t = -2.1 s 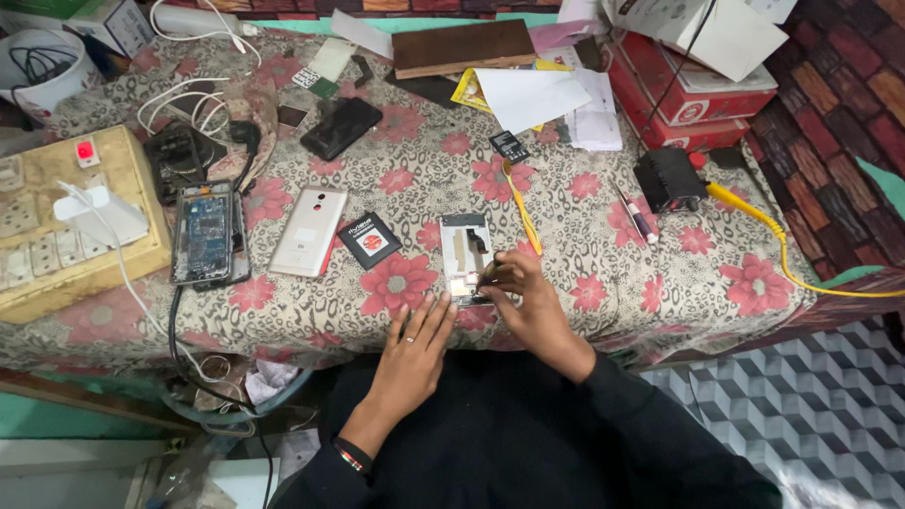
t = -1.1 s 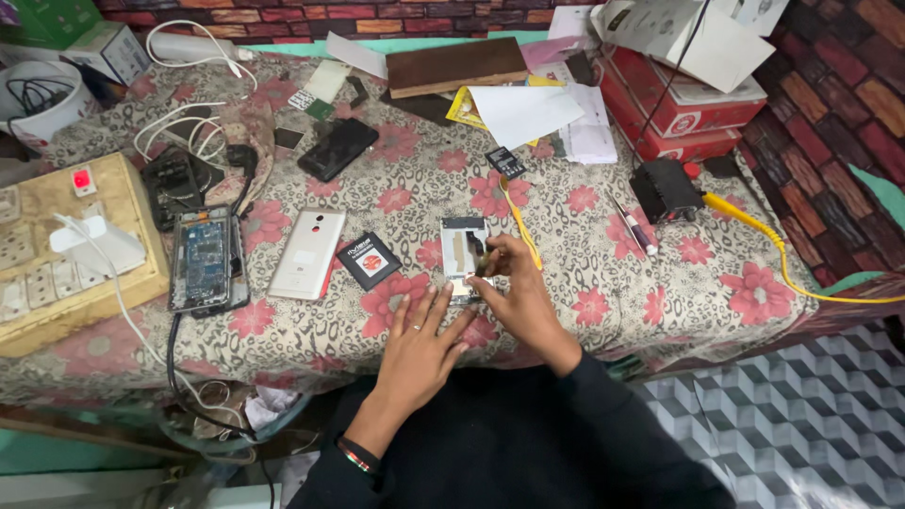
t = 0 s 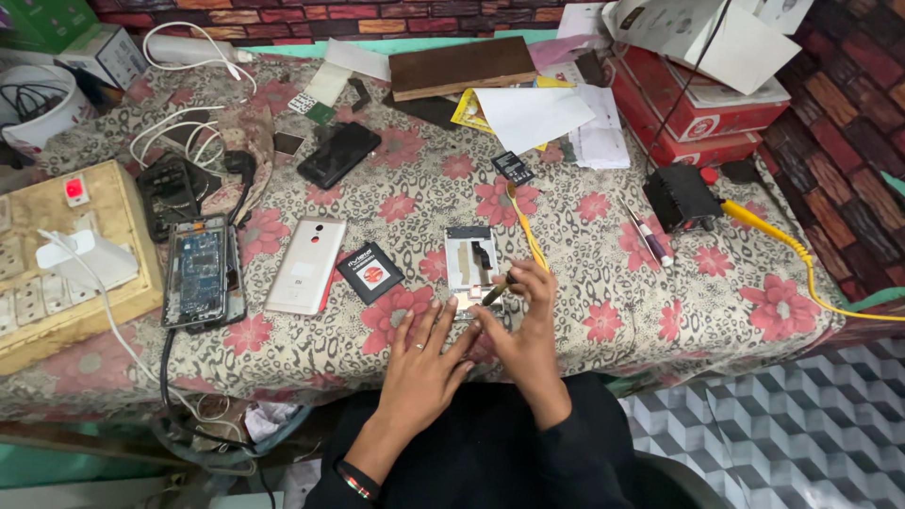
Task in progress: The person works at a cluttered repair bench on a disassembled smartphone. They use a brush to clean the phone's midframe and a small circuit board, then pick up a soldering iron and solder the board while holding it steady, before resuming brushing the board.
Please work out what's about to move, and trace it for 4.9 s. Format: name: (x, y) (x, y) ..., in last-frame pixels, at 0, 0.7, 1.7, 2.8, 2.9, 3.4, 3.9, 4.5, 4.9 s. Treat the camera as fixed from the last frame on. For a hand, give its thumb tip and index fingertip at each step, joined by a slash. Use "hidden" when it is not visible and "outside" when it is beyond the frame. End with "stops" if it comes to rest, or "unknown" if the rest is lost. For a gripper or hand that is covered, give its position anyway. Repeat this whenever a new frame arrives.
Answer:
green and black screwdriver: (496, 291) (488, 271) (491, 281) (495, 288) (495, 289) (496, 288) (500, 287) (501, 287) (509, 279)
right hand: (481, 311)/(517, 274) (483, 295)/(497, 242) (480, 302)/(503, 254) (495, 305)/(508, 261) (491, 306)/(507, 267) (495, 308)/(510, 269) (495, 302)/(520, 266) (492, 305)/(520, 271) (501, 297)/(532, 260)

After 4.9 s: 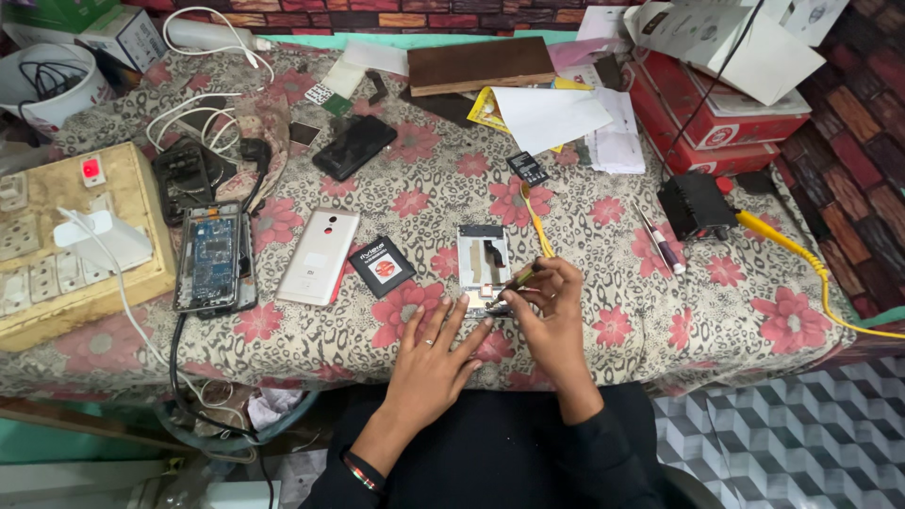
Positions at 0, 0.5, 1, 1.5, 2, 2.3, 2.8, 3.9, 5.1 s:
green and black screwdriver: (518, 280) (529, 275) (527, 275) (553, 269) (543, 275) (538, 278) (532, 285) stops
right hand: (509, 297)/(542, 262) (518, 286)/(558, 249) (523, 283)/(561, 248) (538, 285)/(580, 247) (529, 290)/(565, 250) (523, 296)/(557, 256) (517, 302)/(548, 263) (525, 303)/(550, 263) (528, 302)/(550, 265)

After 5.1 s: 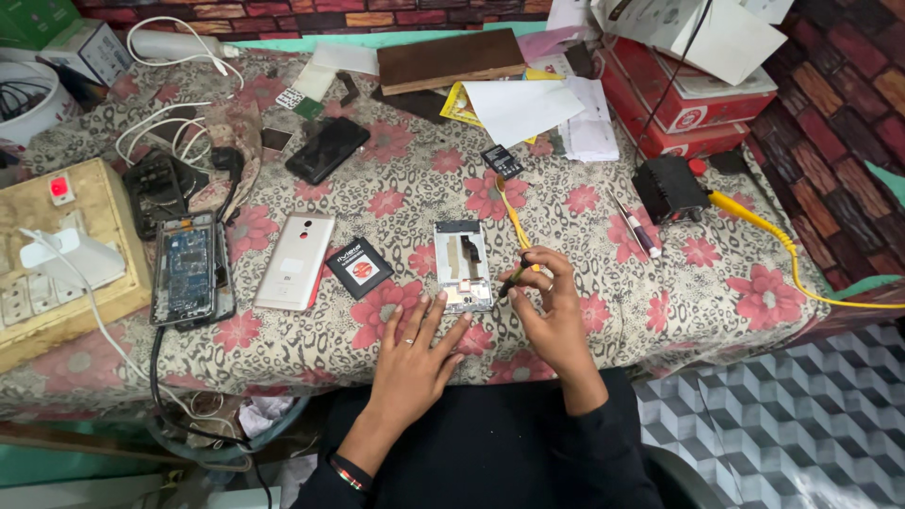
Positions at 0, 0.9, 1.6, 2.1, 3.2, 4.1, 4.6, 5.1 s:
green and black screwdriver: (512, 279) (518, 276) (466, 287) (463, 290) (460, 281) stops
right hand: (511, 294)/(530, 256) (505, 292)/(530, 256) (463, 305)/(483, 276) (459, 304)/(476, 276) (454, 300)/(465, 263) (461, 295)/(472, 260) (453, 292)/(465, 260) (463, 292)/(475, 256)

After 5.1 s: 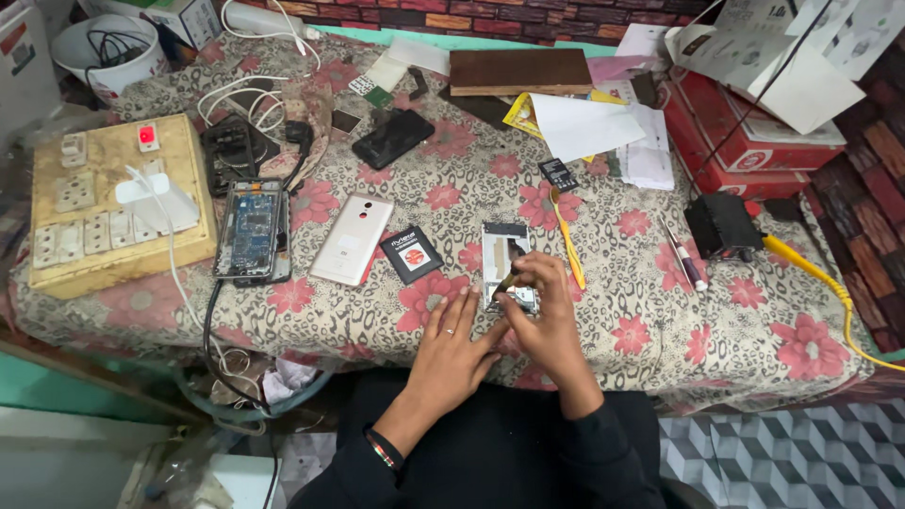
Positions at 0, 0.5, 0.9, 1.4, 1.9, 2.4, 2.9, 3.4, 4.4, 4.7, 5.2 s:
green and black screwdriver: (506, 283) (506, 286) (519, 281) (546, 282) (532, 292) (533, 288) (592, 280) (582, 274) (518, 284) (518, 284) (539, 266)
thin black phone cover strip: hidden hidden hidden (506, 311) (506, 311) (504, 312) (556, 283) (544, 277) stops
left hand: (495, 355)/(507, 317) (493, 356)/(504, 317) (493, 356)/(507, 317) (480, 325)/(475, 303) (472, 320)/(468, 312) (472, 317)/(467, 311) (471, 319)/(468, 304) (471, 320)/(468, 299) (481, 321)/(474, 288) (479, 322)/(474, 287) (486, 319)/(477, 281)
right hand: (500, 296)/(519, 263) (502, 304)/(521, 267) (512, 299)/(545, 260) (539, 314)/(536, 304) (524, 321)/(528, 312) (525, 322)/(528, 312) (571, 299)/(577, 291) (558, 295)/(567, 290) (511, 325)/(509, 286) (508, 324)/(506, 287) (539, 297)/(528, 271)

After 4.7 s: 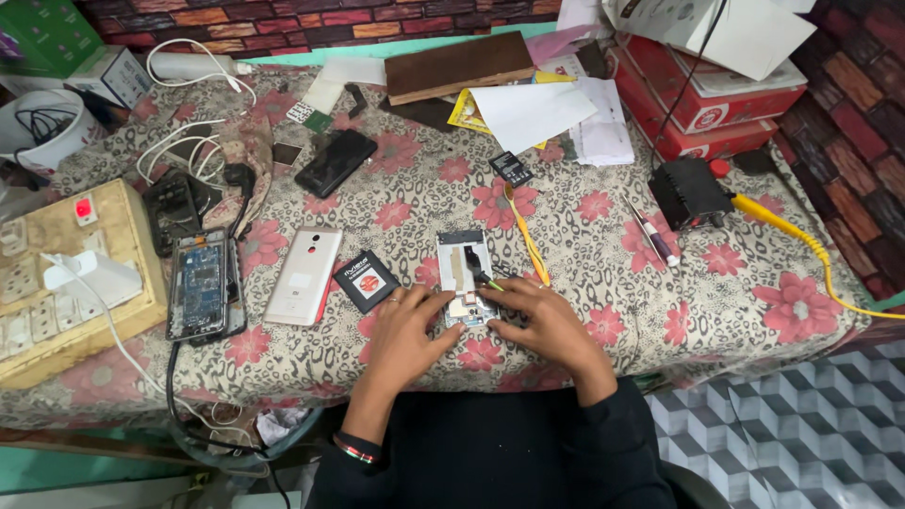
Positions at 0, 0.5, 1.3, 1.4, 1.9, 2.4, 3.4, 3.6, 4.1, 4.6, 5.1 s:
green and black screwdriver: (493, 286) (511, 264) (503, 400) (494, 404) (486, 410) (489, 406) (509, 399) (554, 382) (546, 365) (547, 362) (567, 347)
small phone circuit board: (470, 310) (470, 310) (470, 310) (470, 310) (470, 310) (470, 310) (470, 310) (473, 303) (447, 282) (410, 269) (418, 265)
left hand: (460, 330)/(450, 295) (465, 326)/(451, 288) (449, 298)/(446, 282) (449, 297)/(448, 280) (450, 297)/(448, 280) (450, 297)/(449, 280) (451, 296)/(447, 275) (470, 318)/(448, 277) (448, 299)/(426, 267) (423, 281)/(381, 257) (471, 312)/(456, 277)
right hand: (489, 328)/(482, 290) (516, 295)/(501, 270) (496, 377)/(493, 385) (489, 382)/(484, 388) (481, 383)/(479, 392) (483, 380)/(480, 388) (491, 373)/(477, 374) (531, 350)/(519, 342) (529, 341)/(529, 316) (529, 336)/(536, 311) (553, 322)/(545, 309)

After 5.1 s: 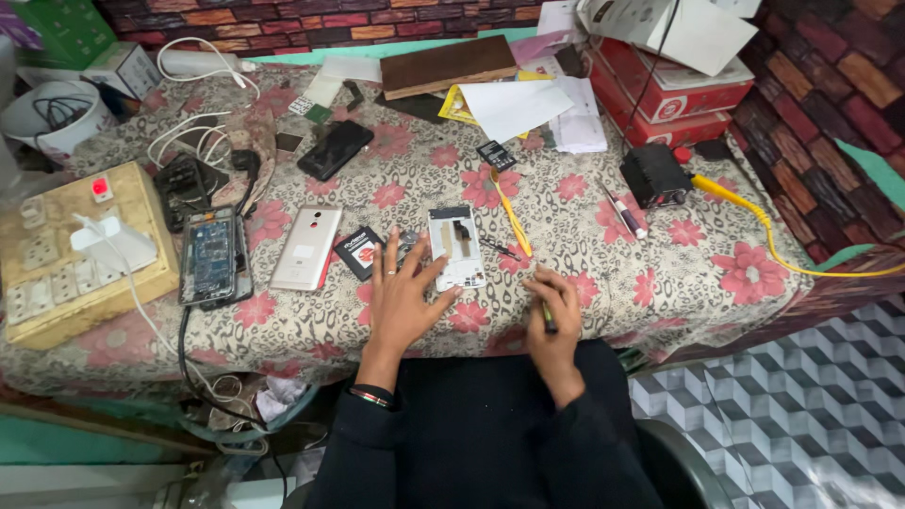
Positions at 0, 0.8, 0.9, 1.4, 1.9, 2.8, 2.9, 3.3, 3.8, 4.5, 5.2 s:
green and black screwdriver: (547, 314) (555, 230) (549, 235) (552, 228) (555, 220) stops
yellow toothbrush: (511, 213) (511, 213) (511, 213) (520, 188) (510, 279) (506, 281) (504, 279) (503, 281) (508, 285) (513, 273) (473, 279)
left hand: (460, 289)/(446, 258) (459, 291)/(449, 263) (460, 292)/(450, 262) (458, 295)/(449, 264) (456, 296)/(449, 264) (450, 294)/(444, 260) (450, 294)/(445, 261) (450, 293)/(444, 261) (449, 294)/(444, 262) (449, 294)/(445, 263) (448, 292)/(421, 236)
right hand: (536, 297)/(528, 284) (569, 222)/(547, 215) (553, 214)/(541, 206) (540, 208)/(537, 189) (541, 279)/(529, 267) (537, 281)/(524, 273) (535, 280)/(519, 270) (536, 281)/(520, 272) (535, 285)/(523, 276) (543, 277)/(530, 268) (504, 292)/(493, 274)

